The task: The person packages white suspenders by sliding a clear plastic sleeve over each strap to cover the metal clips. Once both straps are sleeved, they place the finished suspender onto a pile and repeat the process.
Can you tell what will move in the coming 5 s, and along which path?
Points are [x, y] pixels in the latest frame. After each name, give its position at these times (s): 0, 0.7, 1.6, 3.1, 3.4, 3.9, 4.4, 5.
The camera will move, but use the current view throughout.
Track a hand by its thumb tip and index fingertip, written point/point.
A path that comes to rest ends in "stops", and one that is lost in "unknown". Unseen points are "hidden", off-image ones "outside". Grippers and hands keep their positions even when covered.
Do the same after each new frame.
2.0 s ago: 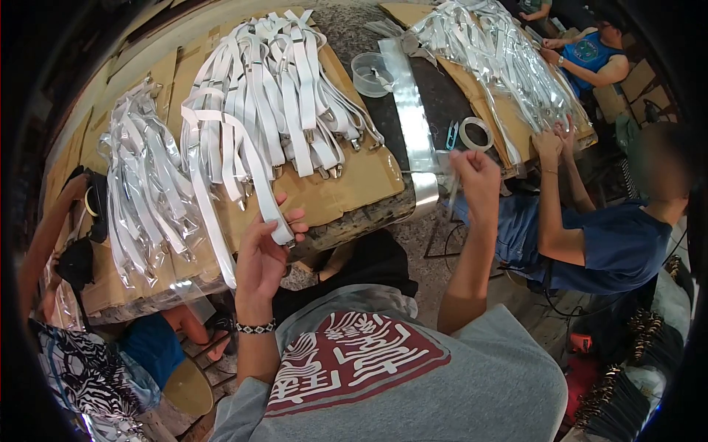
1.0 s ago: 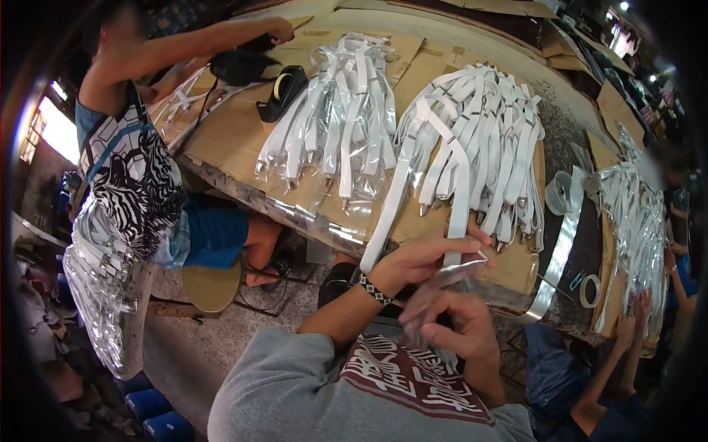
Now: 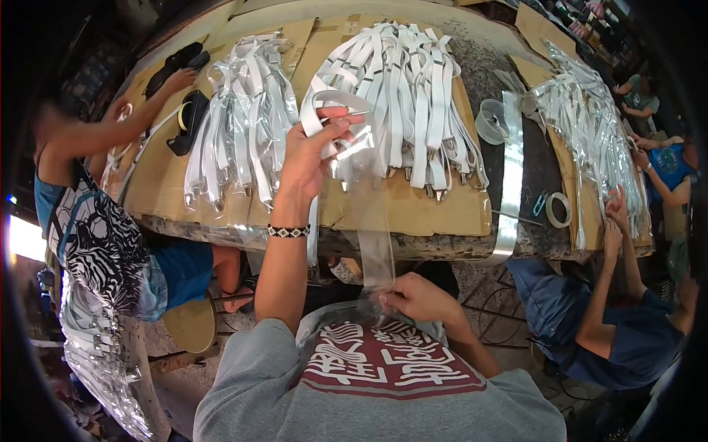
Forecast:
white suspender with metal clips: [323, 108] [324, 112] [320, 111] [349, 106] [351, 105] [346, 105] [344, 117] [342, 119]
clear plastic sleeve: [371, 215] [360, 211] [391, 209] [371, 210] [366, 219] [394, 220] [383, 241] [369, 248]
left hand: [346, 122]/[343, 111] [350, 159]/[352, 145] [345, 191]/[352, 181] [361, 195]/[360, 192] [365, 193]/[366, 207] [319, 203]/[329, 192] [344, 174]/[358, 163] [362, 183]/[364, 157]
right hand: [387, 300]/[375, 296] [424, 245]/[414, 244] [471, 176]/[460, 168] [374, 200]/[374, 201] [373, 199]/[376, 205] [392, 201]/[390, 199] [379, 223]/[374, 224] [369, 235]/[369, 234]

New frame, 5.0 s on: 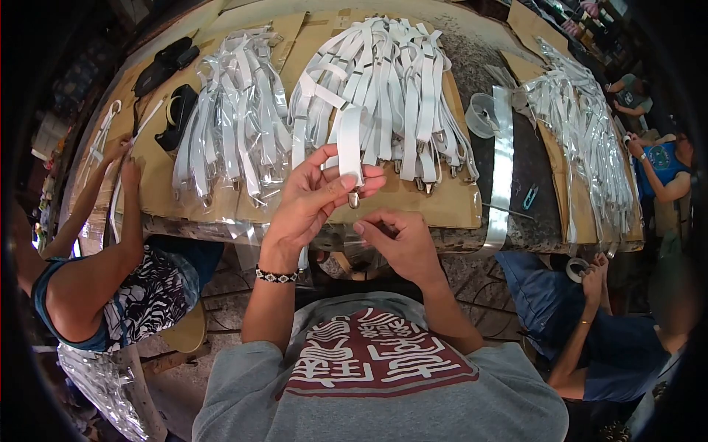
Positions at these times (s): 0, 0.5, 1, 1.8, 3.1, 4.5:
white suspender with metal clips: [332, 110] [334, 111] [330, 109] [329, 113] [335, 114] [303, 69]
clear plastic sleeve: [360, 241] [357, 242] [353, 241] [355, 247] [372, 260] [403, 274]
left hand: [352, 175]/[354, 149] [354, 186]/[355, 157] [354, 191]/[355, 166] [351, 186]/[354, 163] [365, 197]/[375, 188] [262, 22]/[274, 18]
right hand: [360, 228]/[359, 227] [358, 232]/[359, 227] [360, 230]/[362, 227] [358, 234]/[358, 228] [367, 242]/[366, 239] [401, 268]/[403, 264]

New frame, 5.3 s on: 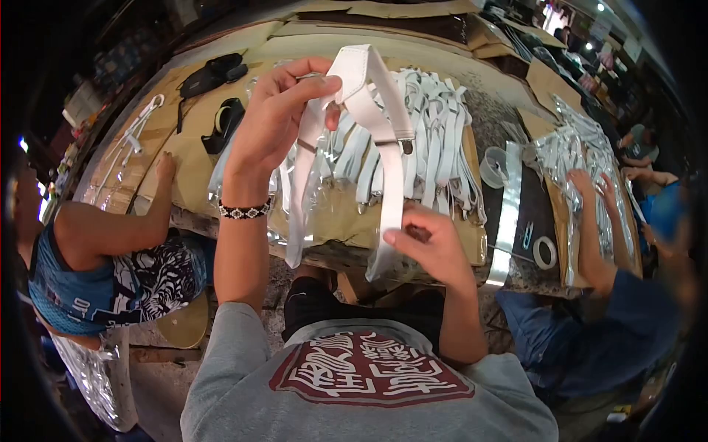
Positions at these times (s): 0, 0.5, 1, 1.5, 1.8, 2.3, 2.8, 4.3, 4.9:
white suspender with metal clips: [360, 116] [356, 131] [356, 157] [367, 198] [362, 191] [366, 206] [326, 171] hidden hidden
clear plastic sleeve: [383, 256] [380, 257] [368, 257] [365, 251] [367, 246] [369, 249] [343, 223] hidden hidden
clear plastic sleeve: hidden hidden hidden hidden hidden hidden [422, 236] [429, 275] [474, 294]
left hand: [335, 82]/[346, 80] [332, 89]/[344, 89] [348, 115]/[354, 111] [368, 179]/[372, 170] [362, 168]/[366, 162] [368, 191]/[370, 183] [312, 173]/[312, 148] [426, 249]/[427, 251] [478, 273]/[473, 274]
right hand: [390, 237]/[393, 235] [386, 230]/[392, 229] [375, 227]/[385, 221] [379, 215]/[382, 212] [368, 217]/[372, 204] [378, 216]/[381, 214] [426, 216]/[421, 224] [447, 266]/[436, 268] [482, 285]/[478, 287]

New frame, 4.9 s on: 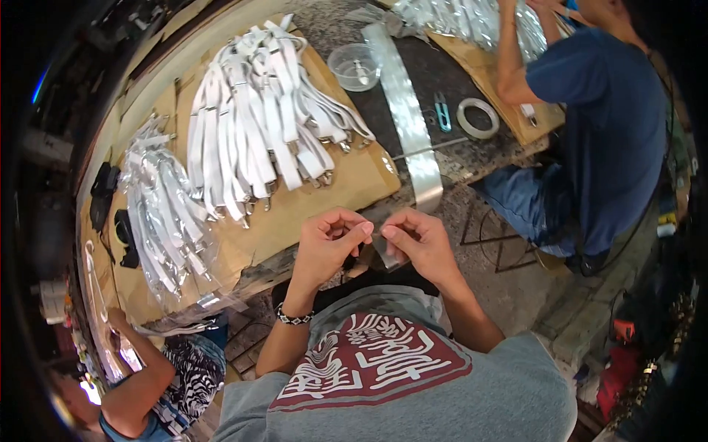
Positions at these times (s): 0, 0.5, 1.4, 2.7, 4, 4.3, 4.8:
clear plastic sleeve: [383, 248] [354, 237] [314, 215] [324, 223] [300, 254] [271, 277] [269, 277]
white suspender with metal clips: hidden [192, 129] [188, 104] [182, 156] [223, 166] [205, 173] [195, 174]
left hand: [368, 223]/[367, 225] [200, 212]/[192, 204] [169, 149]/[171, 153] [230, 187]/[220, 195] [251, 254]/[257, 235] [227, 248]/[232, 233] [217, 241]/[221, 225]
right hand: [388, 230]/[386, 233] [354, 215]/[355, 226] [315, 201]/[318, 206] [314, 200]/[317, 205] [292, 231]/[292, 232] [264, 259]/[268, 259] [257, 263]/[269, 270]

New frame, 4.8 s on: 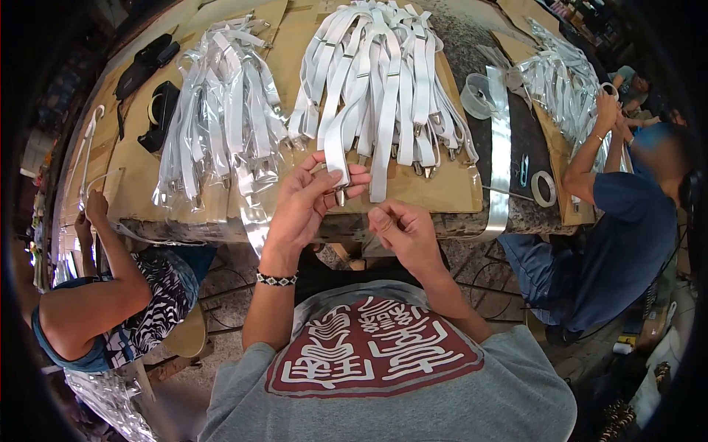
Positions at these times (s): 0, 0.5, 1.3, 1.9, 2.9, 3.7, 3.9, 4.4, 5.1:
clear plastic sleeve: [374, 234] [360, 238] [364, 235] [376, 230] [367, 222] [379, 231] [380, 240] [378, 237] [367, 225]
left hand: [337, 170]/[343, 156] [348, 166]/[353, 152] [347, 163]/[352, 149] [360, 189]/[358, 166] [361, 193]/[352, 165] [343, 176]/[345, 161] [343, 174]/[345, 157] [347, 173]/[346, 155] [370, 193]/[359, 167]
right hand: [372, 215]/[373, 228] [359, 217]/[364, 231] [358, 218]/[362, 221] [376, 198]/[369, 211] [372, 199]/[370, 211] [383, 198]/[379, 217] [378, 204]/[377, 222] [378, 206]/[381, 230] [372, 204]/[371, 217]

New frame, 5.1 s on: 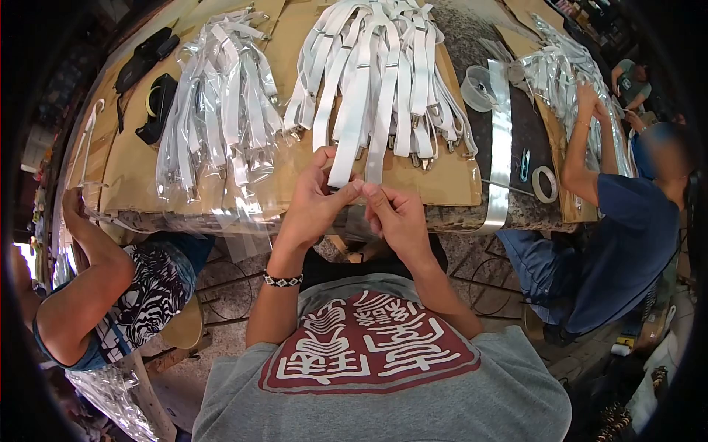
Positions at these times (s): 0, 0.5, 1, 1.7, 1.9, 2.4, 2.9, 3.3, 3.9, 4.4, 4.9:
clear plastic sleeve: [361, 217] [356, 222] [355, 228] [354, 230] [354, 231] [361, 225] [373, 234] [404, 311] [388, 267] [370, 217] [388, 186]
white suspender with metal clips: [357, 82] [353, 79] [356, 79] [358, 81] [356, 83] [365, 87] [374, 83] [394, 122] [394, 94] [394, 31] [403, 28]
left hand: [363, 184]/[353, 157] [332, 161]/[339, 147] [347, 161]/[351, 141] [349, 166]/[352, 142] [351, 170]/[354, 146] [358, 177]/[367, 168] [357, 111]/[377, 125] [373, 12]/[386, 23] unknown
right hand: [366, 195]/[364, 208] [362, 200]/[362, 214] [356, 214]/[359, 217] [352, 216]/[359, 223] [350, 216]/[359, 224] [360, 204]/[359, 211] [375, 211]/[370, 220] [405, 303]/[403, 299] unknown

